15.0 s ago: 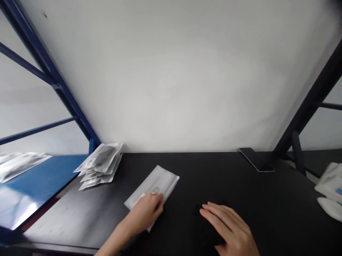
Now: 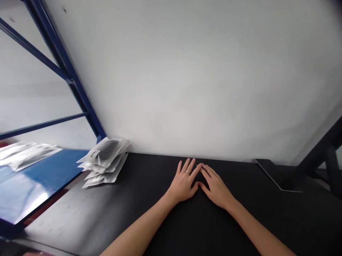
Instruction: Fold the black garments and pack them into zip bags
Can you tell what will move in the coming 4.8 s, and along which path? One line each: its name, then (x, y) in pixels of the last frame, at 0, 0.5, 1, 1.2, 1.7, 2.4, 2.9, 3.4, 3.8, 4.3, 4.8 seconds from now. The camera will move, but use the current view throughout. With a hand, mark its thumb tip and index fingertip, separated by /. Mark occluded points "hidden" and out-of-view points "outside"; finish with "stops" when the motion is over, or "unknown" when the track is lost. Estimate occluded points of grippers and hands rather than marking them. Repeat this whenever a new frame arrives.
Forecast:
left hand: (195, 183)/(202, 164) (211, 214)/(217, 183) (212, 221)/(216, 189) (213, 220)/(216, 188) (213, 215)/(214, 184) (211, 210)/(213, 175) (212, 209)/(212, 174) (212, 206)/(212, 171) (211, 205)/(213, 172) (212, 209)/(215, 178) (212, 209)/(214, 178)
right hand: (201, 182)/(195, 167) (193, 194)/(185, 175) (189, 201)/(180, 193) (190, 200)/(182, 196) (189, 196)/(189, 190) (192, 192)/(194, 190) (192, 191)/(195, 190) (192, 187)/(196, 189) (191, 189)/(193, 186) stops

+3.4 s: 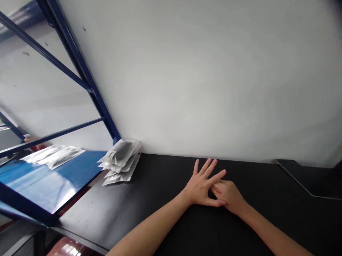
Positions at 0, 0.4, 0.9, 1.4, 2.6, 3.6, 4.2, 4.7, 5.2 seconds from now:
left hand: (227, 208)/(225, 170) (226, 207)/(227, 171) (227, 211)/(228, 178) (228, 211)/(227, 178) (227, 210)/(225, 179) stops
right hand: (204, 187)/(209, 189) (203, 189)/(205, 187) (203, 189)/(202, 187) (203, 191)/(203, 188) (202, 191)/(202, 186) (203, 193)/(203, 188) stops

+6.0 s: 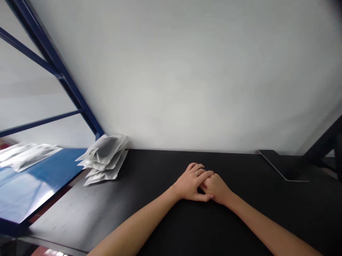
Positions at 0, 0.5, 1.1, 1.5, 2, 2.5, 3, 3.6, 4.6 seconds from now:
frosted plastic zip bag: (104, 149) (104, 149) (104, 149) (104, 149) (104, 149) (104, 149) (104, 149) (104, 149) (126, 155)
left hand: (214, 200)/(214, 172) (215, 199)/(214, 173) (215, 199)/(214, 173) (214, 200)/(213, 173) (213, 198)/(214, 173) (209, 195)/(214, 174) (206, 189)/(211, 173) (111, 159)/(110, 150) (111, 150)/(119, 147)
right hand: (194, 187)/(194, 183) (193, 187)/(194, 182) (194, 187)/(194, 182) (194, 187)/(194, 182) (193, 187)/(194, 182) (194, 188)/(195, 183) (193, 185)/(195, 183) (193, 180)/(200, 186) (192, 178)/(202, 186)

